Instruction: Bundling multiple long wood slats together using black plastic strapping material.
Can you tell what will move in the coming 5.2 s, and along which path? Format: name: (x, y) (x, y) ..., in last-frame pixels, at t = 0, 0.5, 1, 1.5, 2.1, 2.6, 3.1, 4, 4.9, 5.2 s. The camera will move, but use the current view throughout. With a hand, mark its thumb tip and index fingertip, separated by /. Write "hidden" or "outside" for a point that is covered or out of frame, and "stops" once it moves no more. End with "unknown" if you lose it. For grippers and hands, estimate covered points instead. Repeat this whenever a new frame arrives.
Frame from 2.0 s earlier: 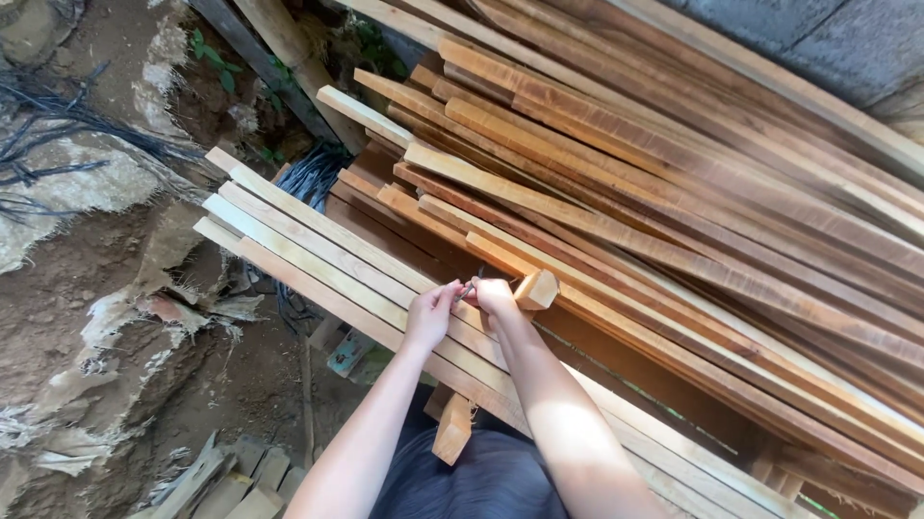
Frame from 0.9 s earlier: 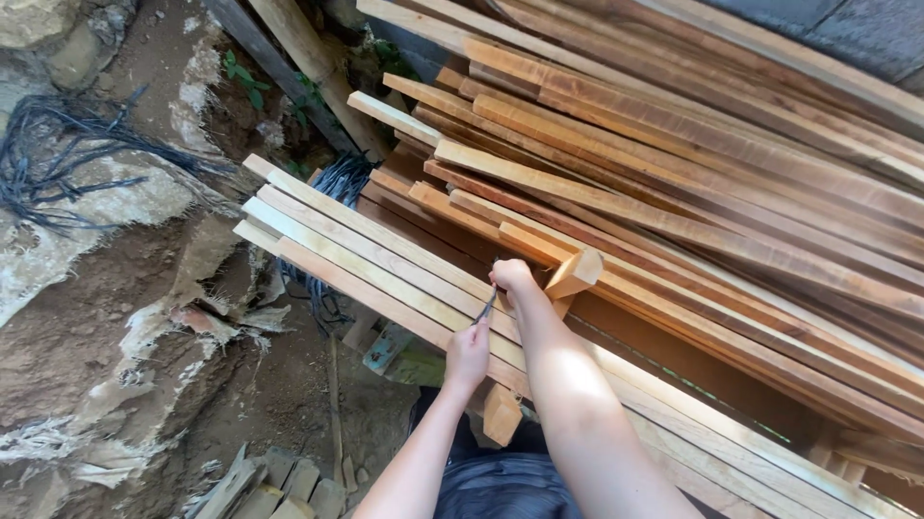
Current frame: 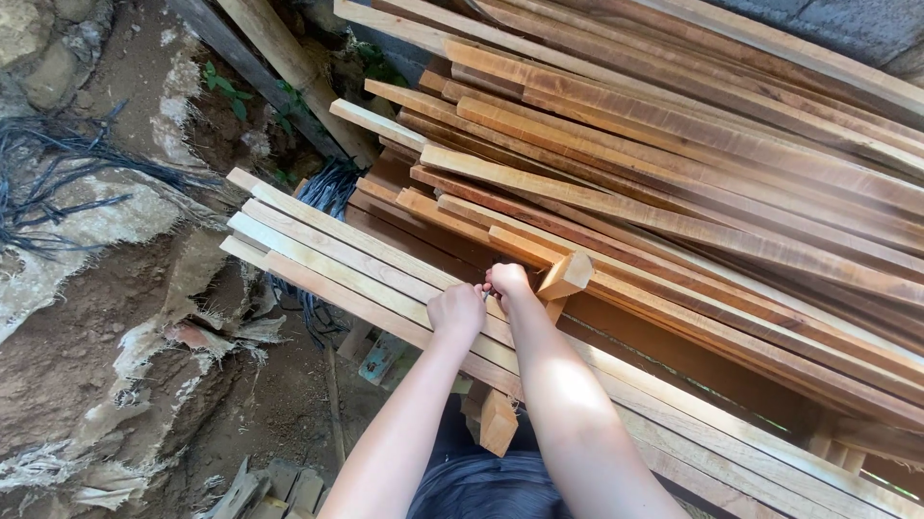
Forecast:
black plastic strap: (484, 290) (482, 295) (481, 301) (482, 300) (482, 292) (485, 298) (479, 312) (475, 318) (480, 297) (485, 284)
left hand: (479, 286)/(472, 304) (477, 300)/(478, 322) (477, 304)/(461, 329) (477, 307)/(470, 334) (478, 305)/(473, 331) (480, 309)/(478, 334) (426, 305)/(442, 319) (446, 336)/(455, 364) (490, 221)/(492, 256) (481, 280)/(485, 275)
right hand: (490, 277)/(486, 274) (491, 273)/(488, 273) (497, 278)/(493, 278) (496, 275)/(493, 273) (481, 282)/(478, 289) (484, 272)/(480, 283) (490, 266)/(485, 276) (495, 264)/(488, 275) (479, 283)/(477, 289) (480, 282)/(482, 296)

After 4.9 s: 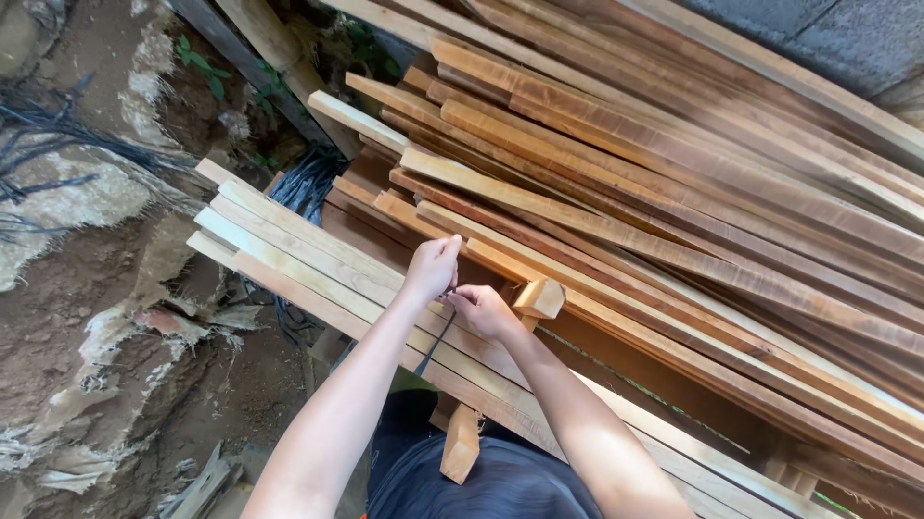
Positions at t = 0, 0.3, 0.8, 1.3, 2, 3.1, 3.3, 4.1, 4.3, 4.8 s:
left hand: (460, 239)/(460, 275) (449, 297)/(454, 291) (432, 302)/(431, 298) (440, 299)/(444, 299) (457, 307)/(452, 306) (449, 302)/(450, 305) (451, 302)/(453, 304) (452, 305)/(453, 305) (451, 302)/(452, 300) (432, 291)/(430, 292)
right hand: (448, 298)/(446, 305) (450, 297)/(451, 311) (454, 289)/(450, 299) (449, 293)/(447, 300) (451, 291)/(451, 302) (462, 301)/(466, 307) (466, 311)/(468, 318) (458, 314)/(456, 291) (467, 310)/(452, 306) (469, 327)/(461, 328)

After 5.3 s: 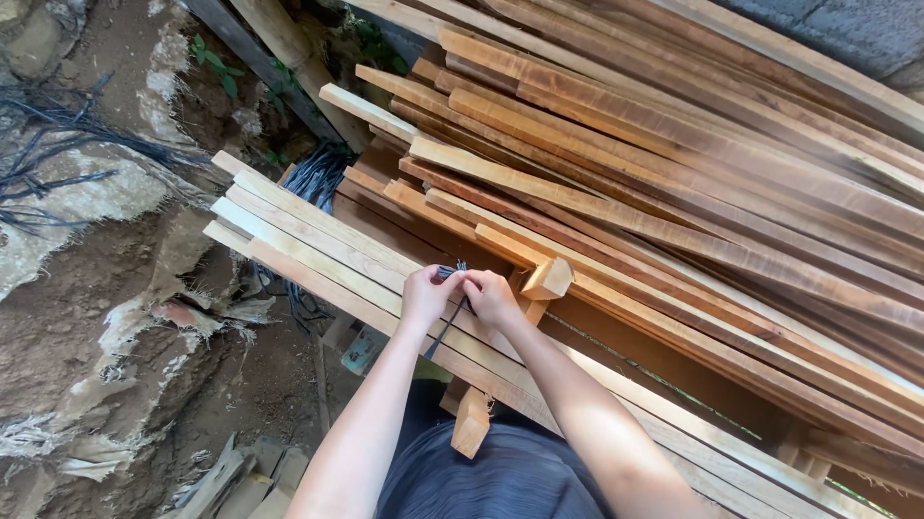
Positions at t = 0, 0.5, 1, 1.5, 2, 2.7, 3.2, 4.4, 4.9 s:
black plastic strap: (459, 296) (473, 268) (465, 263) (465, 266) (476, 270) (474, 266) (472, 274) (459, 297) (459, 297)
left hand: (463, 279)/(457, 281) (476, 283)/(469, 288) (467, 276)/(465, 282) (469, 280)/(467, 283) (471, 288)/(470, 289) (474, 282)/(471, 286) (471, 284)/(473, 286) (399, 302)/(409, 313) (400, 307)/(410, 317)
right hand: (464, 284)/(459, 290) (474, 253)/(463, 269) (469, 242)/(461, 257) (463, 239)/(454, 254) (469, 270)/(462, 277) (479, 249)/(468, 259) (476, 245)/(465, 257) (445, 291)/(462, 296) (441, 299)/(460, 299)

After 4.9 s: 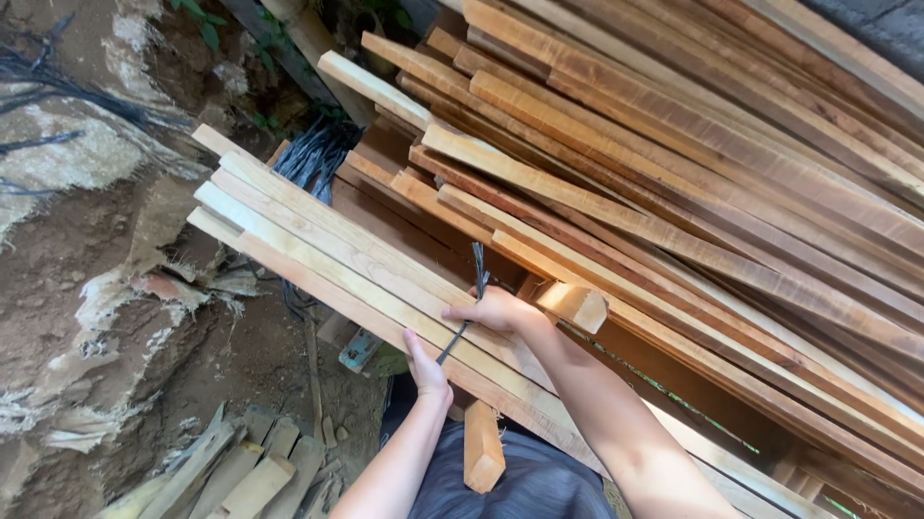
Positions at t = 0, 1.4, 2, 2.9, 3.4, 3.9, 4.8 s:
black plastic strap: (471, 314) (479, 305) (489, 276) (464, 312) stops
bundle of pale wood slats: (585, 440) (588, 434) (588, 434) (577, 422) (583, 417) (581, 423) (586, 426)
left hand: (408, 324)/(415, 328) (454, 326)/(438, 305) (488, 297)/(485, 297) (393, 302)/(383, 315) (385, 303)/(386, 311) (375, 324)/(399, 324) (390, 329)/(410, 333)
right hand: (451, 313)/(468, 309) (484, 292)/(493, 276) (483, 273)/(477, 285) (439, 296)/(455, 291) (436, 297)/(454, 299) (444, 314)/(467, 298) (439, 318)/(463, 311)

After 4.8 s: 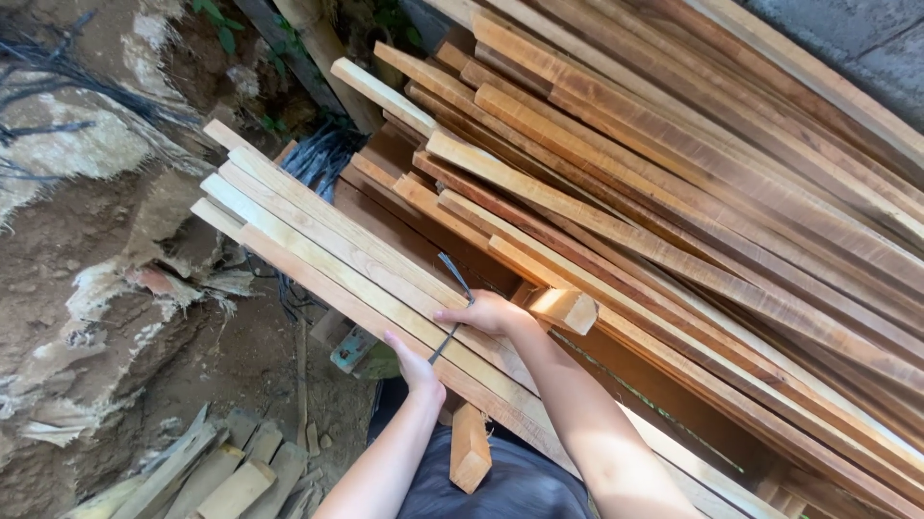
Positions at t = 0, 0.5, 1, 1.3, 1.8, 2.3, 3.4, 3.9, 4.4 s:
black plastic strap: hidden hidden hidden hidden hidden hidden (297, 282) (390, 290) (533, 362)
left hand: (384, 326)/(402, 333) (385, 327)/(397, 330) (394, 324)/(403, 334) (405, 332)/(406, 352) (315, 310)/(320, 309) (274, 275)/(280, 262) (284, 274)/(286, 271) (279, 292)/(267, 282) (353, 334)/(352, 327)
right hand: (432, 319)/(456, 315) (434, 318)/(459, 314) (442, 310)/(463, 288) (437, 318)/(463, 262) (406, 279)/(416, 261) (297, 290)/(312, 284) (281, 288)/(298, 308) (415, 320)/(410, 318) (538, 395)/(530, 389)

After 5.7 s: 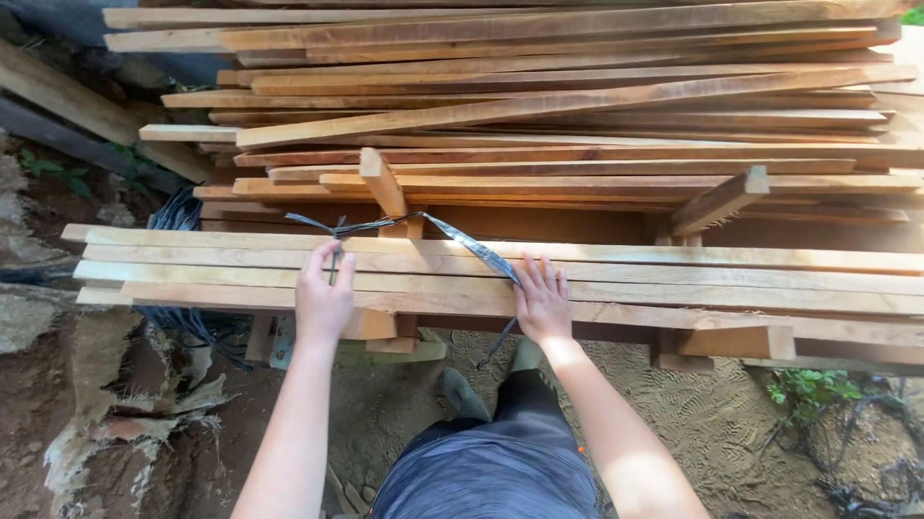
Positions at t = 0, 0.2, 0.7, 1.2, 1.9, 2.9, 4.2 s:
black plastic strap: (495, 262) (533, 258) (620, 253) (637, 224) (684, 274) (727, 302) (727, 302)
bundle of pale wood slats: (505, 288) (505, 288) (505, 288) (505, 288) (505, 288) (515, 269) (522, 267)
left hand: (354, 259)/(343, 244) (486, 283)/(477, 261) (580, 279)/(540, 255) (622, 236)/(628, 243) (652, 233)/(626, 237) (670, 248)/(637, 242) (631, 309)/(652, 243)
right hand: (514, 288)/(510, 266) (552, 279)/(540, 268) (627, 286)/(624, 277) (655, 293)/(637, 275) (674, 305)/(638, 326) (657, 281)/(629, 306) (673, 269)/(646, 295)

